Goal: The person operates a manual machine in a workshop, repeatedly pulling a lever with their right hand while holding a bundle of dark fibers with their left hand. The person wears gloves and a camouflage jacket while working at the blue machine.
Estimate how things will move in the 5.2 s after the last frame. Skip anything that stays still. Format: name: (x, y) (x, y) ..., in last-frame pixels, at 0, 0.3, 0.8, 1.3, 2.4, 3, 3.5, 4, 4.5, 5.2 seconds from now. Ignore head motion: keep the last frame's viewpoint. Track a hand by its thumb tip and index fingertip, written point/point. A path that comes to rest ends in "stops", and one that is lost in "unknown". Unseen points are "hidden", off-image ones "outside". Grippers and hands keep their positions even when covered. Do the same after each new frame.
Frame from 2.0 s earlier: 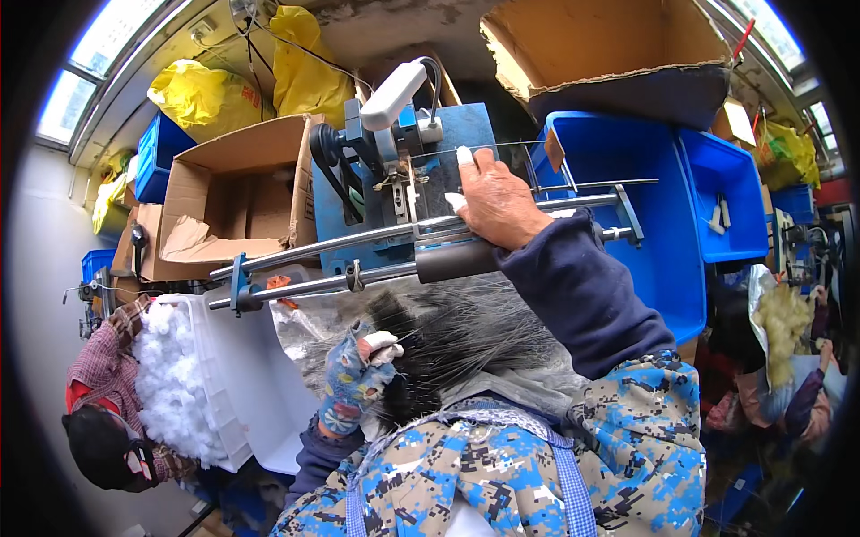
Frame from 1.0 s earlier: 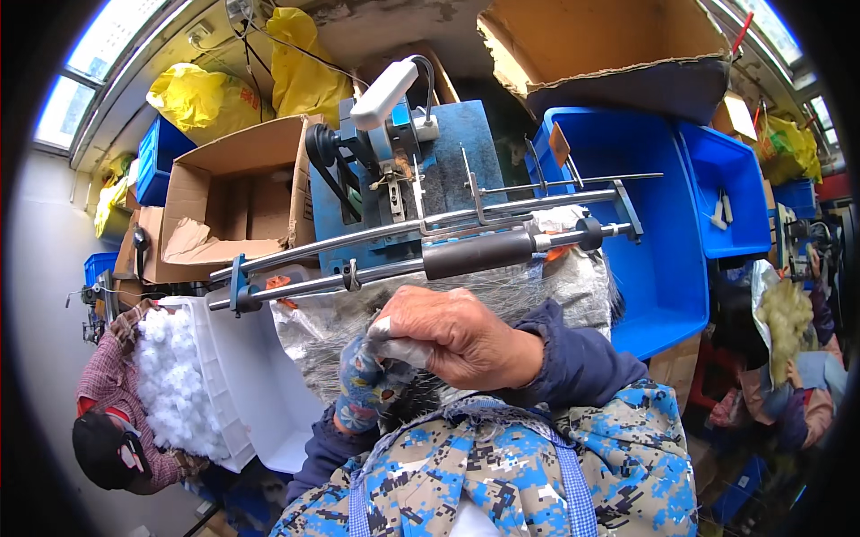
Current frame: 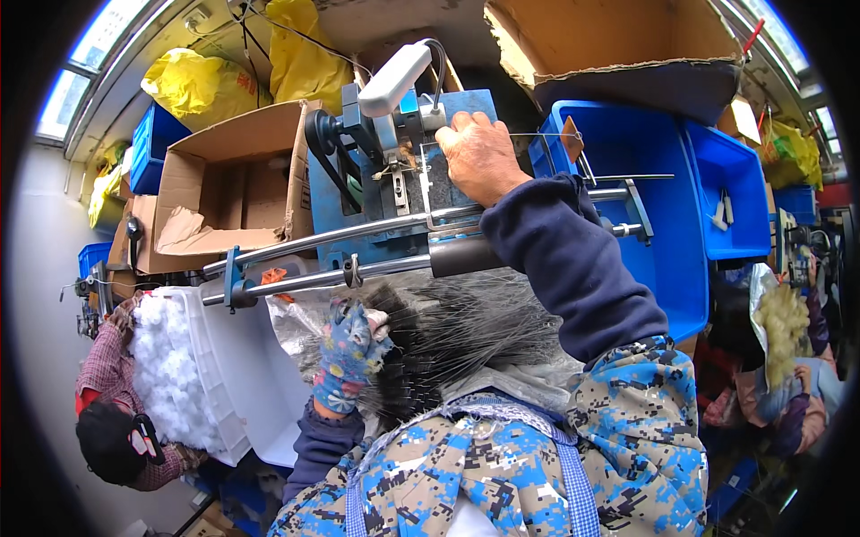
sliding metal carriage with gray grip: (468, 255) (468, 255) (468, 255) (475, 256) (477, 253) (485, 254) (485, 254) (485, 254) (485, 254) (449, 258)
thin wire brush: hidden hidden hidden hidden hidden (353, 313) (517, 153) (489, 136) (488, 132) (466, 136)
left hand: (381, 339)/(382, 316) (389, 338)/(388, 320) (400, 342)/(399, 324) (404, 343)/(406, 325) (390, 340)/(386, 327) (345, 328)/(343, 317) (361, 328)/(347, 298) (362, 330)/(356, 311) (378, 344)/(369, 316) (379, 341)/(379, 327)
right hand: (454, 149)/(448, 142) (455, 148)/(451, 143) (446, 150)/(443, 147) (470, 191)/(482, 150) (475, 187)/(484, 154) (455, 305)/(447, 288) (468, 151)/(455, 144) (449, 150)/(445, 146) (446, 149)/(442, 144) (435, 188)/(456, 142)

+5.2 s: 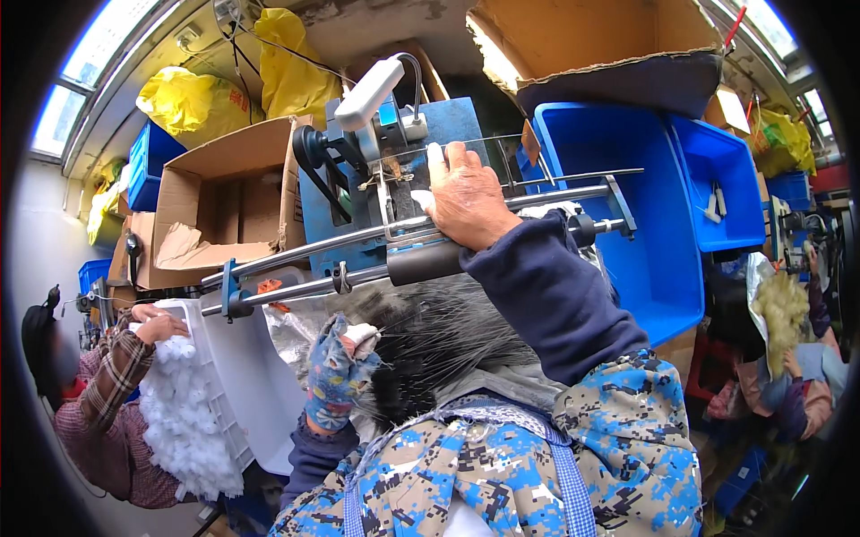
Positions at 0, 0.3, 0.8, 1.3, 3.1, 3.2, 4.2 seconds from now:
sliding metal carriage with gray grip: (433, 262) (382, 271) (464, 252) (448, 261) stops
thin wire brush: (447, 144) (408, 151) (464, 140) hidden hidden hidden hidden
thin wire brush: hidden hidden (341, 334) (402, 315) (473, 142) stops
left hand: (371, 346)/(370, 331) (373, 349)/(371, 334) (363, 340)/(356, 329) (394, 351)/(389, 331) stops
right hand: (420, 196)/(438, 150) (377, 209)/(395, 162) (476, 146)/(477, 130) (405, 331)/(390, 320) (426, 157)/(426, 155) (426, 157)/(427, 156) (432, 156)/(432, 146)

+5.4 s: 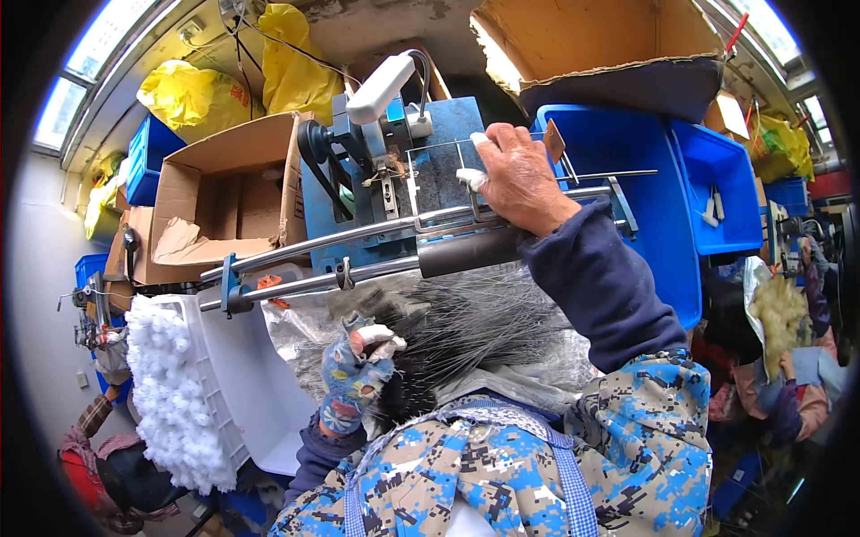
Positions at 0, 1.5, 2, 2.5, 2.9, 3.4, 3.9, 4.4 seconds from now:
sliding metal carriage with gray grip: (470, 252) (459, 254) (459, 254) (459, 254) (459, 254) (461, 253) (386, 267) (471, 250)
thin wire brush: hidden (411, 299) (491, 142) (482, 141) (477, 139) (473, 139) (416, 147) (473, 139)
left hand: (388, 350)/(387, 334) (399, 348)/(404, 333) (350, 321)/(335, 294) (365, 329)/(365, 311) (391, 346)/(384, 320) (406, 342)/(402, 324) (402, 353)/(403, 334) (380, 341)/(386, 323)
right hand: (474, 174)/(483, 140) (436, 271)/(398, 263) (453, 150)/(445, 146) (442, 154)/(438, 151) (438, 153)/(436, 148) (456, 192)/(471, 156) (387, 204)/(404, 157) (487, 152)/(489, 126)

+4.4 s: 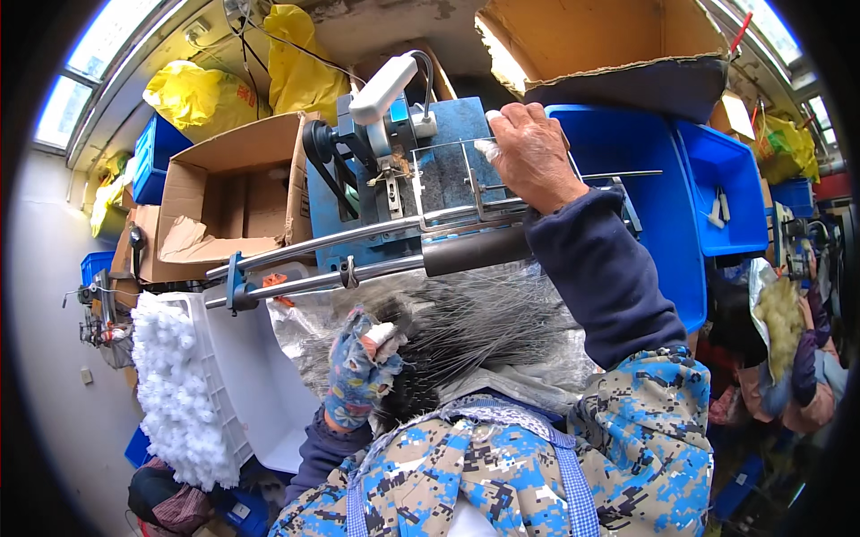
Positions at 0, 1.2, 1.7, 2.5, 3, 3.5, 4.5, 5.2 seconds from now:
sliding metal carriage with gray grip: (474, 250) (472, 251) (472, 251) (472, 251) (465, 253) (391, 266) (469, 249) (469, 249)
thin wire brush: hidden (382, 338) (497, 143) (479, 139) (474, 141) (422, 149) hidden hidden
thin wire brush: hidden hidden hidden hidden hidden hidden (386, 318) (490, 145)
left hand: (384, 340)/(389, 322) (412, 348)/(407, 330) (366, 345)/(353, 305) (375, 345)/(375, 319) (392, 341)/(388, 318) (386, 341)/(383, 326) (388, 336)/(382, 322) (390, 351)/(387, 329)
right hand: (490, 152)/(493, 127) (402, 342)/(392, 330) (453, 146)/(446, 142) (438, 155)/(434, 150) (459, 192)/(473, 151) (392, 204)/(410, 157) (463, 291)/(451, 277) (448, 155)/(445, 152)

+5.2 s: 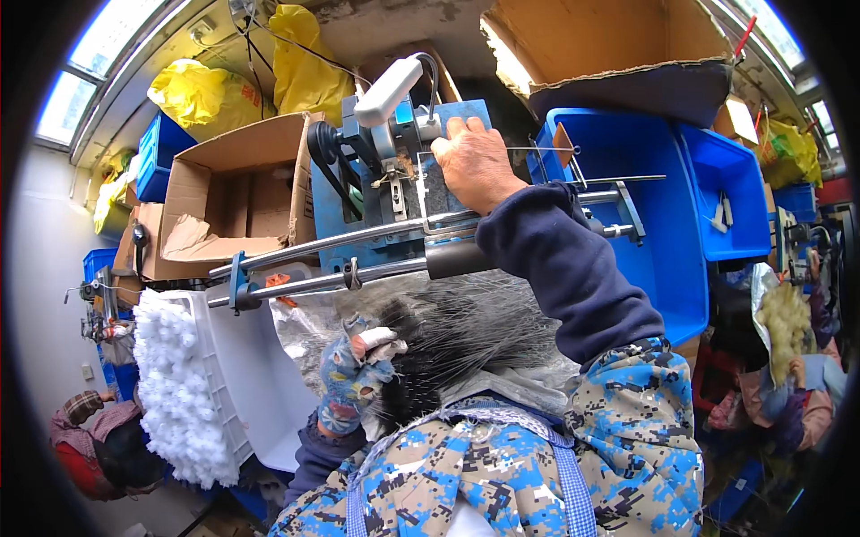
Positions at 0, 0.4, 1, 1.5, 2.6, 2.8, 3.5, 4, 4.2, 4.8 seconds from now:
sliding metal carriage with gray grip: (462, 259) (462, 259) (468, 256) (424, 265) (457, 261) stops
thin wire brush: (490, 149) (488, 151) (477, 144) (446, 148) hidden hidden hidden hidden hidden hidden
thin wire brush: hidden hidden hidden hidden (350, 312) (406, 322) (487, 146) (482, 146) stops
left hand: (391, 355)/(388, 333) (394, 351)/(392, 331) (387, 354)/(386, 332) (395, 357)/(393, 334) (356, 334)/(350, 314) (399, 351)/(390, 326) (335, 347)/(337, 328) (344, 349)/(345, 333) (346, 348)/(347, 332) (358, 358)/(360, 334)
right hand: (449, 159)/(446, 155) (446, 161)/(441, 155) (455, 178)/(466, 142) (415, 199)/(435, 153) (457, 313)/(447, 281) (420, 312)/(401, 310) (446, 156)/(443, 151) stops

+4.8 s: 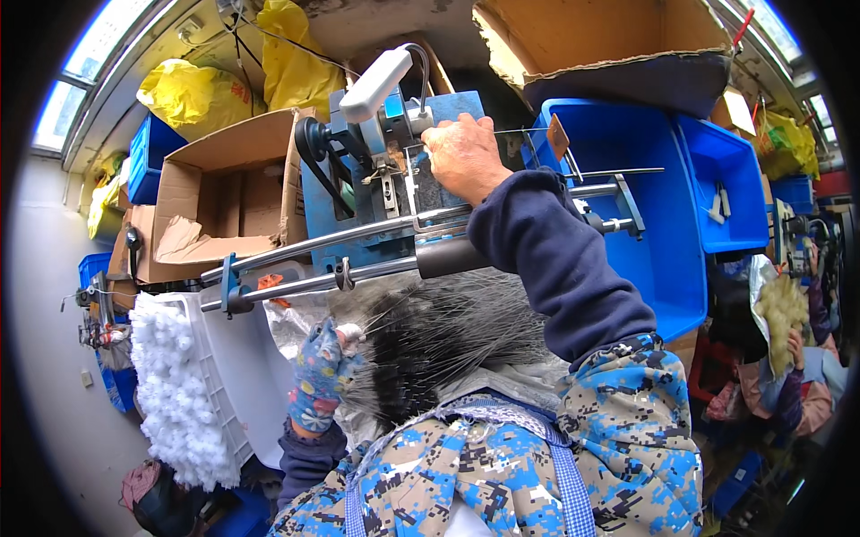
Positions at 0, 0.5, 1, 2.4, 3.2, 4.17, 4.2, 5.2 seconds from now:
sliding metal carriage with gray grip: (451, 258) (453, 257) (422, 261) (472, 257) stops
bundle of dark wire brushes: (426, 341) (426, 341) (426, 341) (421, 348) (395, 352) (380, 348) stops
thin wire brush: (474, 136) (467, 136) (440, 141) hidden hidden hidden hidden hidden
left hand: (355, 358)/(356, 333) (378, 347)/(386, 333) (367, 362)/(367, 346) (356, 371)/(346, 333) (335, 365)/(308, 320) (344, 379)/(334, 353) (353, 378)/(340, 351) (321, 389)/(313, 368)
right hand: (436, 150)/(433, 146) (446, 193)/(459, 148) (417, 201)/(430, 149) (472, 294)/(468, 271) (492, 362)/(490, 356) (378, 376)/(368, 359) (377, 374)/(367, 361) (438, 151)/(436, 147)

